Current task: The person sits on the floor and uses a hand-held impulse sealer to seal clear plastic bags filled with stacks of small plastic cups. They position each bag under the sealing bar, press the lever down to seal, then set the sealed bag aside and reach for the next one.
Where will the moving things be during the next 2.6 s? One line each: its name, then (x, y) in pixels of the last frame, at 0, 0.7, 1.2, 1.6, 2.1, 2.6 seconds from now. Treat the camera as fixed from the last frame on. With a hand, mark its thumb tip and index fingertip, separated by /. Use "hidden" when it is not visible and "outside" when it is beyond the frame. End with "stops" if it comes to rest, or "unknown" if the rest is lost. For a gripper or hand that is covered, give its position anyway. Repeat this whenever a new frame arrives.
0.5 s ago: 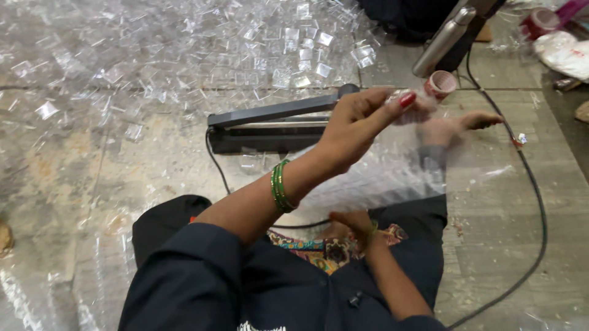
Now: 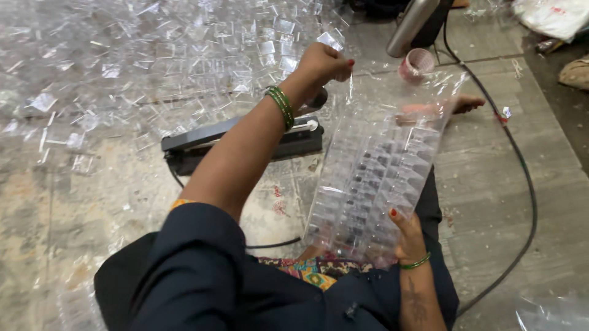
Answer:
clear plastic bag of stacked cups: (377, 179) (305, 189) (280, 189) (277, 193) (276, 193) (272, 194)
left hand: (352, 62)/(347, 73) (254, 110)/(242, 118) (221, 117)/(217, 120) (220, 119)/(221, 124) (219, 120)/(220, 126) (218, 125)/(215, 132)
right hand: (393, 213)/(390, 198) (334, 208)/(327, 201) (309, 205)/(309, 200) (326, 207)/(328, 203) (310, 76)/(317, 82) (327, 99)/(326, 106)

